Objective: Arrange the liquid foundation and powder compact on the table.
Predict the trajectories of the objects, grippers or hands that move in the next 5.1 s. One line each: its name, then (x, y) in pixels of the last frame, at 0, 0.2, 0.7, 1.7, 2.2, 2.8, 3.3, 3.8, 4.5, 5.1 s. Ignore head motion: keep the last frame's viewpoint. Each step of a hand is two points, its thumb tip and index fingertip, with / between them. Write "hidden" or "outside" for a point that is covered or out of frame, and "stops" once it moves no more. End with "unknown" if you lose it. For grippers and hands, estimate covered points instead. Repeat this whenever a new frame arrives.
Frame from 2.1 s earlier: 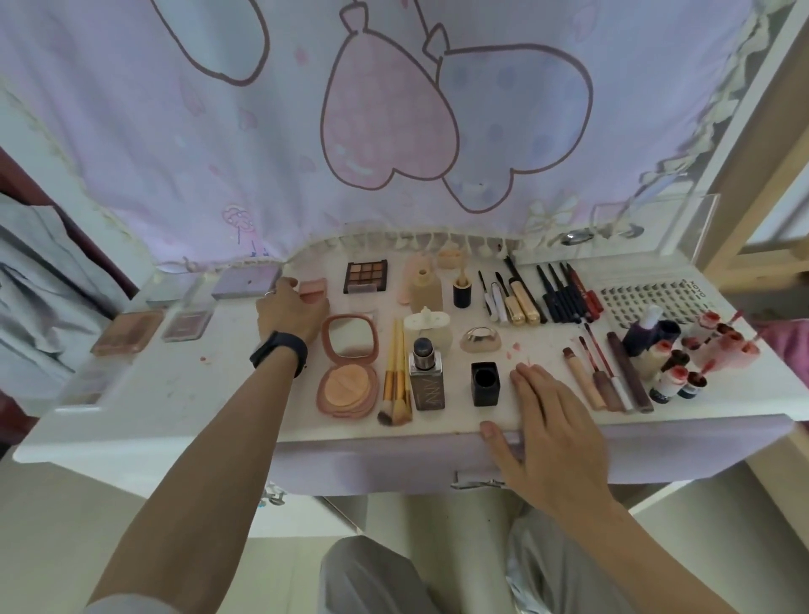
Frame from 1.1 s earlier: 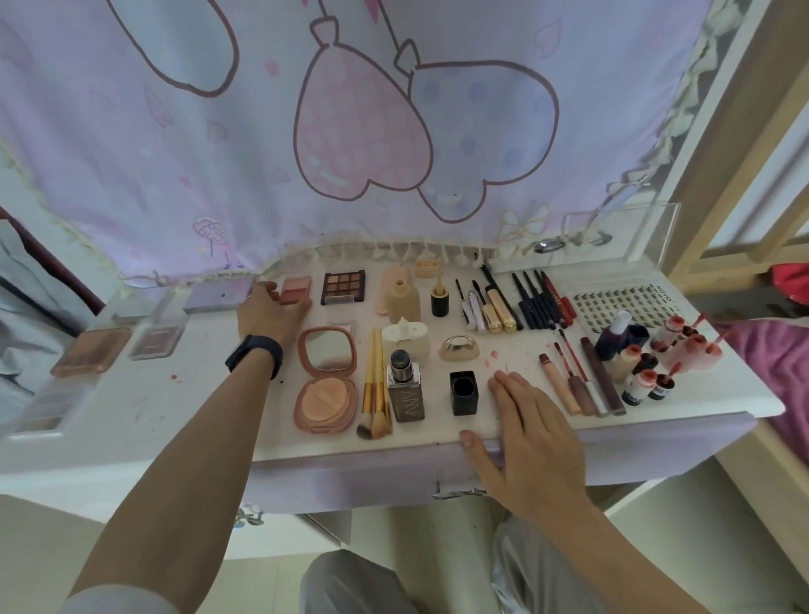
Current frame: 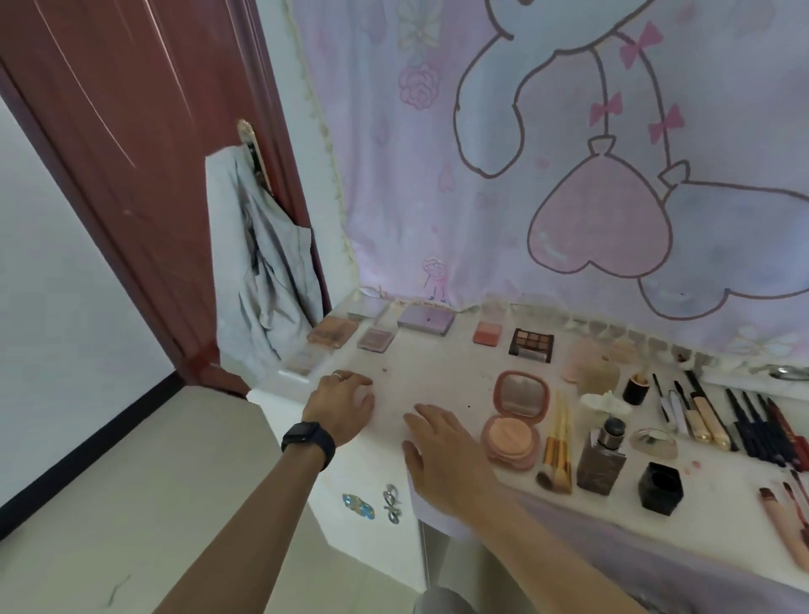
small clear four-shade eyeshadow palette: (375, 339) (375, 339) (376, 340) (522, 498) (578, 551) (579, 545) (577, 537) (571, 535) (574, 539) (562, 551)
left hand: (370, 394)/(369, 382) (369, 373)/(364, 353) (389, 340)/(371, 339) (539, 532)/(509, 453) (609, 598)/(588, 500) (590, 569)/(575, 509) (590, 557)/(584, 506) (582, 554)/(572, 507) (575, 543)/(573, 501) (535, 537)/(548, 512)
right hand: (407, 439)/(407, 414) (393, 436)/(400, 417) (392, 432)/(399, 410) (542, 524)/(523, 516) (606, 560)/(569, 561) (588, 595)/(575, 536) (594, 569)/(577, 520) (592, 561)/(563, 523) (595, 560)/(568, 514) (615, 537)/(577, 547)

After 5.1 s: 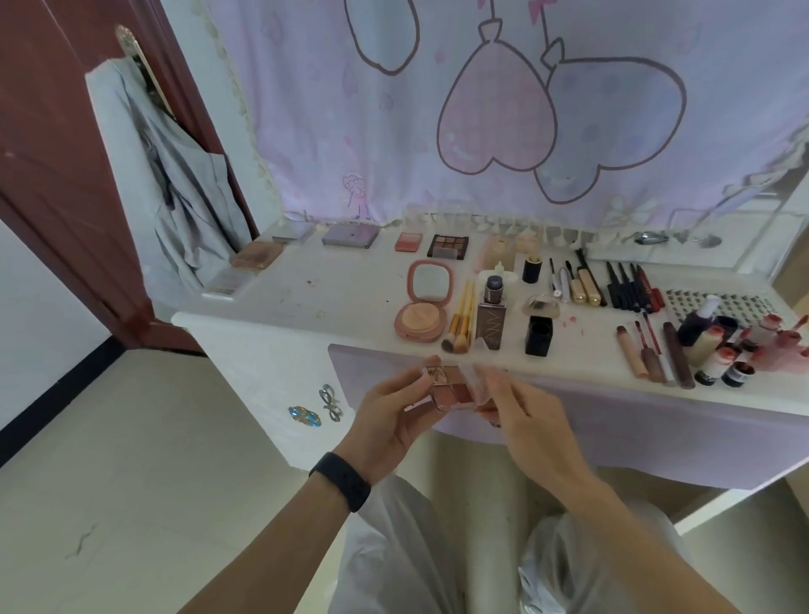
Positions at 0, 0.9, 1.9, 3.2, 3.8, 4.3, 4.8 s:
small clear four-shade eyeshadow palette: (454, 386) (397, 388) (376, 267) (394, 265) stops
left hand: (431, 379)/(445, 362) (419, 402)/(397, 343) (391, 273)/(373, 288) (416, 266)/(385, 276) (364, 291)/(359, 287) (300, 312)/(303, 302) (236, 291)/(221, 284)
right hand: (494, 367)/(468, 384) (431, 362)/(407, 361) (544, 370)/(571, 345) (549, 371)/(568, 350) (549, 379)/(561, 353) (340, 350)/(335, 331) (317, 345)/(317, 322)

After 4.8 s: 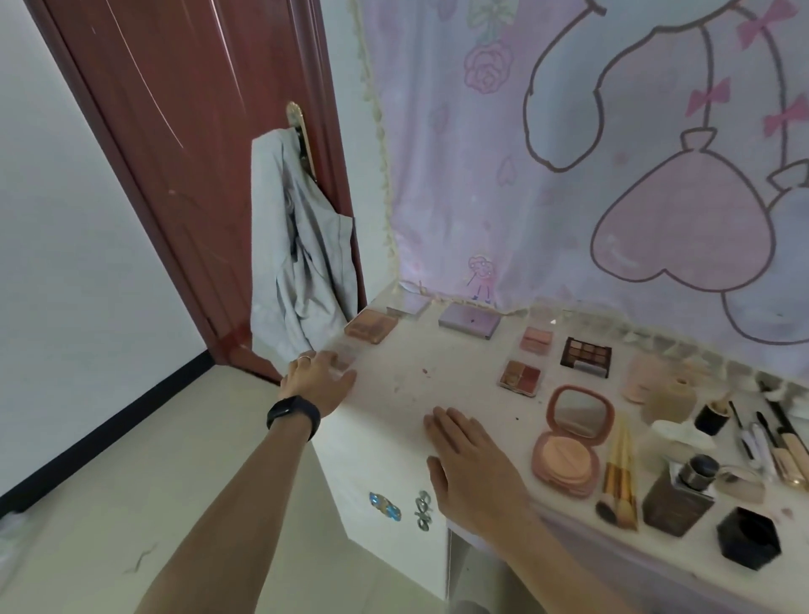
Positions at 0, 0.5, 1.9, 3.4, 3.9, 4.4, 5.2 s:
white nine-shade eyeshadow palette: (339, 354) (375, 375) outside outside (554, 606) (525, 570) (500, 448)
left hand: (353, 372)/(337, 358) (380, 386)/(359, 373) outside/(649, 560) outside/(579, 574) outside/(555, 538) outside/(518, 509) (533, 444)/(493, 437)
right hand: (436, 461)/(434, 427) (428, 440)/(431, 410) outside/(666, 605) outside/(624, 610) (617, 603)/(576, 587) (609, 576)/(555, 564) outside/(777, 600)

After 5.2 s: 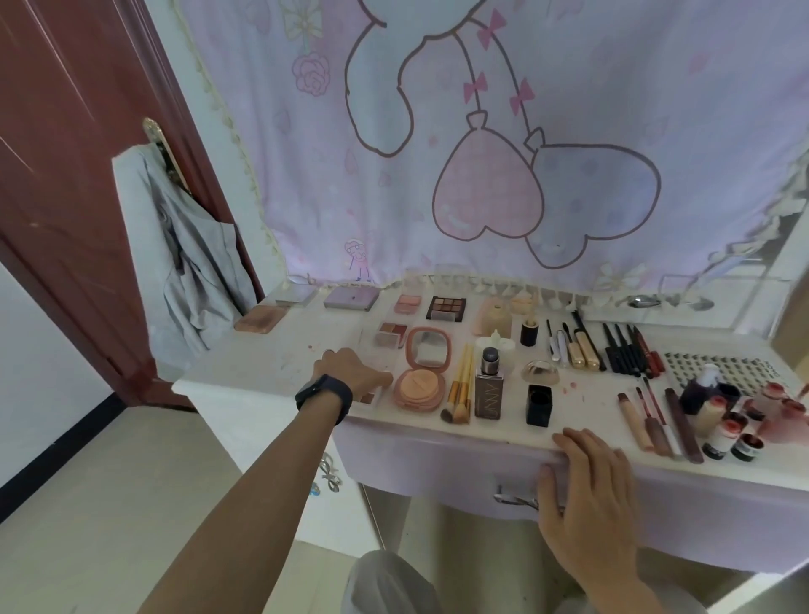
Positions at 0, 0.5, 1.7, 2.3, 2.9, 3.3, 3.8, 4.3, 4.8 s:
white nine-shade eyeshadow palette: (369, 390) (368, 381) (367, 378) (361, 375) stops
peach-lidded contour palette: (260, 318) (260, 318) (260, 318) (260, 318) (260, 318) (262, 324) (301, 335) (453, 382) (452, 390)
left hand: (391, 379)/(363, 383) (392, 371)/(357, 361) (373, 374)/(350, 360) (282, 405)/(289, 391) (259, 333)/(242, 317) (272, 329)/(255, 324) (285, 348)/(274, 327) (442, 378)/(435, 324) (454, 378)/(444, 358)
right hand: (548, 473)/(563, 444) (547, 473)/(563, 441) (548, 479)/(559, 440) (381, 448)/(372, 430) (270, 404)/(279, 392) (271, 407)/(284, 396) (339, 336)/(336, 348) (469, 402)/(450, 409) (458, 408)/(435, 415)

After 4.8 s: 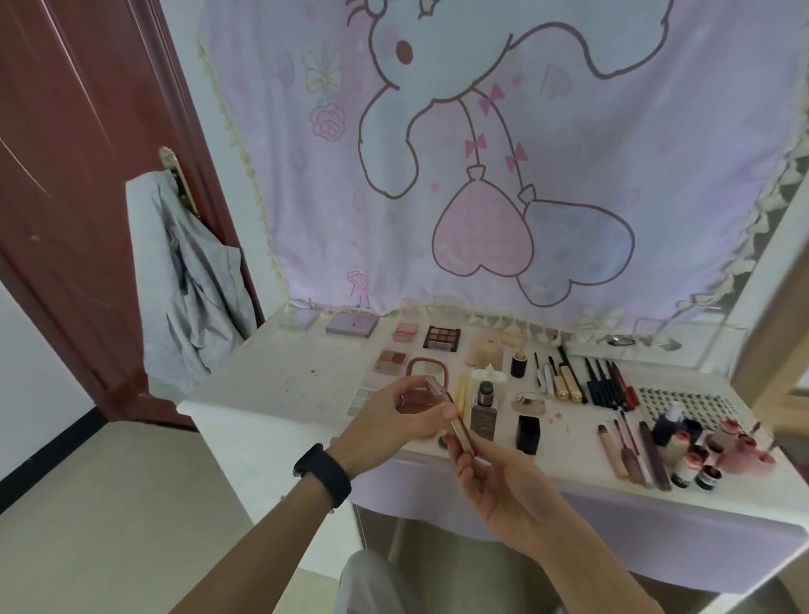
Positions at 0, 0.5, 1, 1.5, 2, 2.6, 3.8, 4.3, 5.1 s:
peach-lidded contour palette: (453, 420) (439, 413) (423, 442) (423, 440) (420, 463) (406, 458) (364, 469) (345, 469) (326, 384)
left hand: (457, 411)/(446, 391) (454, 455)/(444, 374) (425, 437)/(429, 395) (433, 476)/(434, 396) (417, 441)/(420, 416) (416, 474)/(407, 406) (338, 458)/(366, 431) (349, 508)/(349, 433) (342, 393)/(307, 383)
right hand: (459, 438)/(437, 443) (429, 435)/(435, 417) (417, 462)/(421, 413) (420, 443)/(409, 427) (413, 478)/(415, 419) (415, 436)/(401, 432) (413, 441)/(402, 427) (383, 427)/(364, 434) (532, 476)/(565, 447)

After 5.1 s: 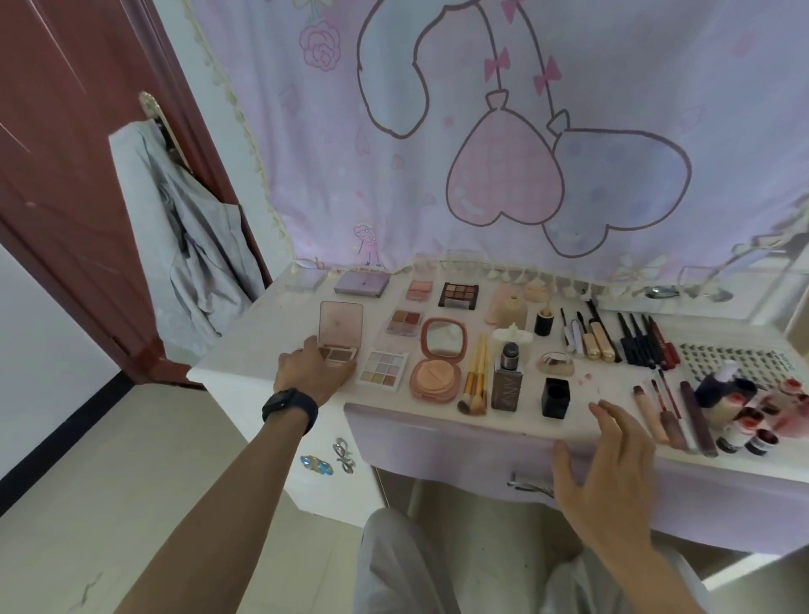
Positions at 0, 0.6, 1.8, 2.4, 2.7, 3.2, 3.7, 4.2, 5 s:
small silvery-white square compact: (305, 279) (305, 279) (305, 279) (304, 285) (287, 308) (275, 327) (408, 378) (411, 389) (389, 399)
left hand: (354, 357)/(317, 347) (351, 371)/(321, 359) (300, 298)/(294, 277) (312, 298)/(299, 293) (296, 319)/(276, 310) (290, 329)/(252, 305) (414, 382)/(392, 332) (425, 418)/(419, 344) (394, 378)/(381, 350)
right hand: (562, 443)/(597, 411) (560, 449)/(595, 419) (350, 439)/(339, 404) (353, 422)/(338, 396) (353, 428)/(338, 399) (347, 380)/(342, 374) (412, 387)/(398, 384) (412, 379)/(399, 393) (387, 392)/(376, 381)

